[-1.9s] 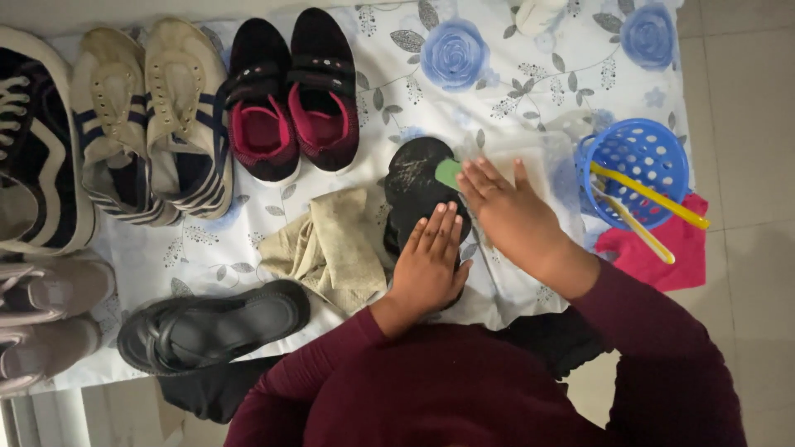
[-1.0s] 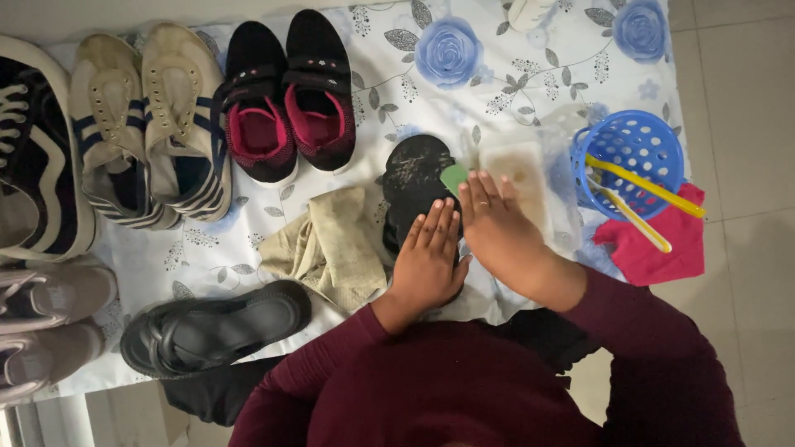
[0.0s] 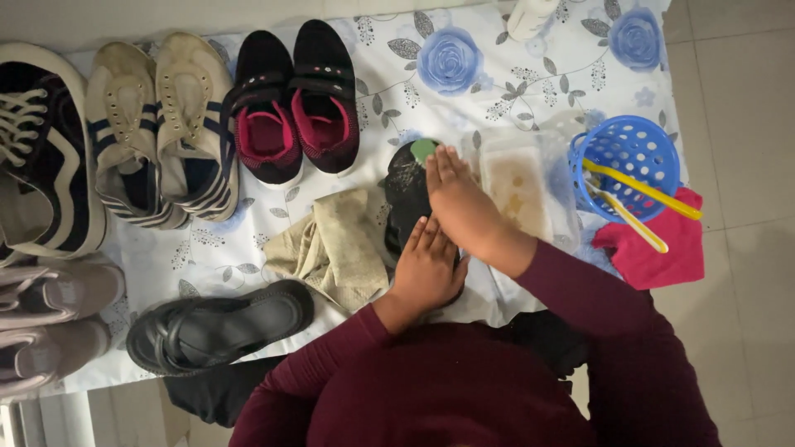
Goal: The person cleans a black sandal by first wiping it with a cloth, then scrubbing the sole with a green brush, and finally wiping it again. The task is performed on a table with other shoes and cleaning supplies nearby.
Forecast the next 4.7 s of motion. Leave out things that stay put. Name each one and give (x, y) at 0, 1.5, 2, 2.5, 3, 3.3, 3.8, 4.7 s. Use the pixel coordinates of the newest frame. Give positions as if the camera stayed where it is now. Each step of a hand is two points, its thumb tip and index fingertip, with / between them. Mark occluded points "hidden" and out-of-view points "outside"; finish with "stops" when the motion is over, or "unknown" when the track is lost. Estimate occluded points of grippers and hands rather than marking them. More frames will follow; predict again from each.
green scrub brush: (424, 151) (413, 149) (414, 141) (413, 143) (400, 151) (412, 146) (398, 147) (405, 157)
right hand: (436, 196)/(431, 159) (436, 195)/(416, 158) (441, 177)/(420, 141) (441, 183)/(420, 144) (434, 178)/(419, 147) (441, 179)/(419, 152) (431, 184)/(404, 152) (431, 191)/(402, 175)

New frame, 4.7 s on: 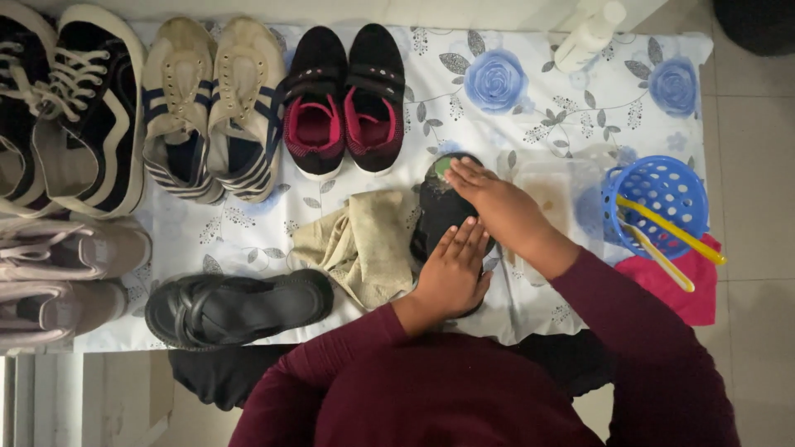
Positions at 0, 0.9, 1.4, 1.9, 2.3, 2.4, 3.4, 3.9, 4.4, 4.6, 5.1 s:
green scrub brush: (443, 166) (447, 194) (451, 194) (443, 190) (430, 193) (437, 182) (451, 185) (461, 185) (461, 182) (447, 191) (459, 193)
right hand: (463, 203)/(438, 183) (478, 221)/(453, 200) (486, 224)/(460, 198) (488, 209)/(451, 193) (484, 206)/(449, 189) (483, 199)/(448, 182) (484, 208)/(459, 186) (488, 209)/(468, 186) (484, 212)/(464, 185) (487, 224)/(468, 200) (488, 212)/(475, 182)

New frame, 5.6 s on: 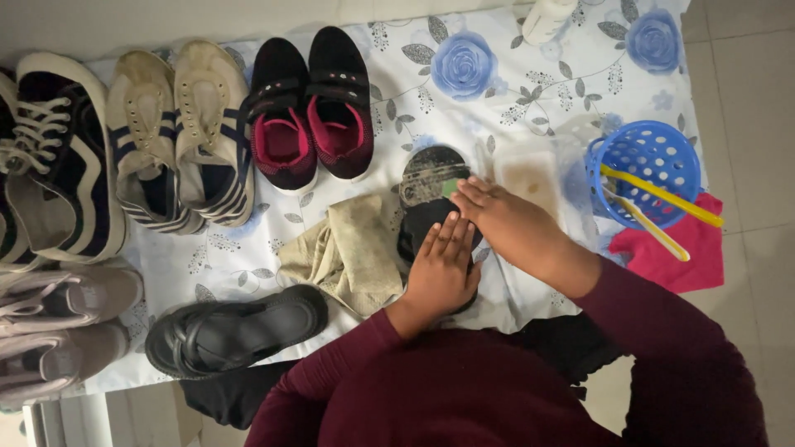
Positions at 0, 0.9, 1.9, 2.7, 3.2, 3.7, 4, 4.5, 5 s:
green scrub brush: (451, 189) (454, 179) (434, 145) (430, 154) (425, 154) (424, 152) (411, 175) (414, 182) (410, 198)
right hand: (480, 217)/(458, 195) (467, 217)/(458, 187) (455, 179)/(440, 152) (460, 197)/(434, 157) (457, 183)/(432, 159) (462, 177)/(430, 159) (450, 200)/(419, 178) (458, 197)/(432, 174) (453, 206)/(426, 189)

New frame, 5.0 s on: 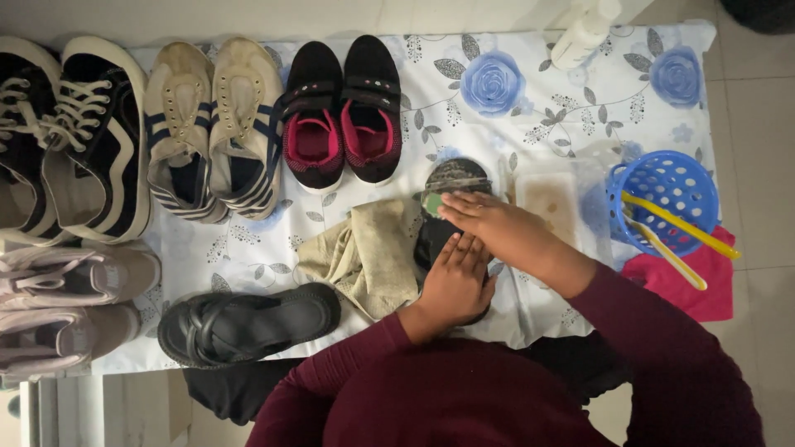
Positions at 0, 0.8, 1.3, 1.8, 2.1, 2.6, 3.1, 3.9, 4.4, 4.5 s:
green scrub brush: (432, 204) (424, 201) (429, 199) (435, 194) (463, 186) (467, 187) (479, 177) (470, 164) (456, 165) (453, 158)
right hand: (474, 216)/(449, 197) (459, 222)/(434, 206) (460, 220)/(432, 205) (471, 216)/(445, 197) (487, 212)/(465, 191) (487, 227)/(473, 193) (480, 212)/(483, 178) (486, 196)/(477, 167) (476, 195)/(463, 167) (475, 186)/(462, 157)

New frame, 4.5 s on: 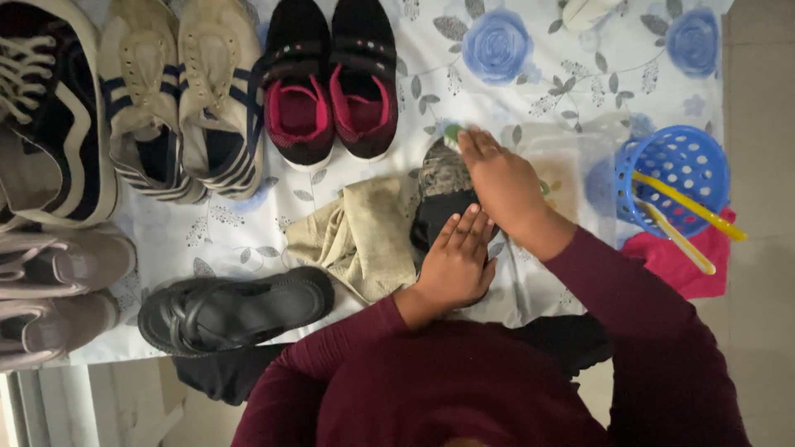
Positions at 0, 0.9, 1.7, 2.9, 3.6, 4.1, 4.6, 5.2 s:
green scrub brush: (453, 133) (473, 144) (476, 185) (442, 156) (461, 190) (479, 173) (609, 232) (630, 238)
left hand: (496, 259)/(491, 222) (495, 258)/(491, 221) (497, 261)/(487, 235) (489, 260)/(481, 243) (495, 260)/(485, 237) (498, 257)/(493, 228) (549, 277)/(555, 237) (492, 255)/(492, 219)
right hand: (477, 164)/(464, 131) (487, 170)/(480, 145) (481, 220)/(471, 191) (443, 183)/(431, 156) (463, 216)/(449, 189) (487, 187)/(467, 155) (599, 247)/(582, 215) (587, 256)/(572, 226)

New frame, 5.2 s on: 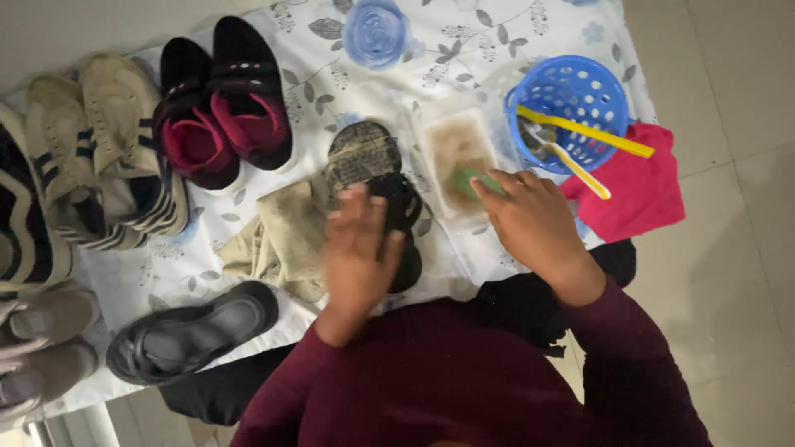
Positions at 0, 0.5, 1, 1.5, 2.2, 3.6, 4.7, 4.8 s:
green scrub brush: (478, 184) (458, 205) stops
beige cloth: (281, 238) (283, 236) (308, 251) (358, 206) (333, 207) (332, 208) (318, 226) (316, 229)
left hand: (397, 232)/(380, 198) (323, 275)/(301, 236) (344, 288)/(300, 241) (331, 178)/(318, 174) (375, 189)/(335, 156) (380, 192)/(347, 153) (356, 189)/(341, 176) (352, 191)/(341, 186)
right hand: (494, 212)/(473, 186) (364, 265)/(334, 236) (343, 261)/(343, 245) (374, 148)/(376, 141) (369, 123)/(369, 110) (372, 144)/(375, 123) (343, 160)/(328, 150) (348, 167)/(335, 159)

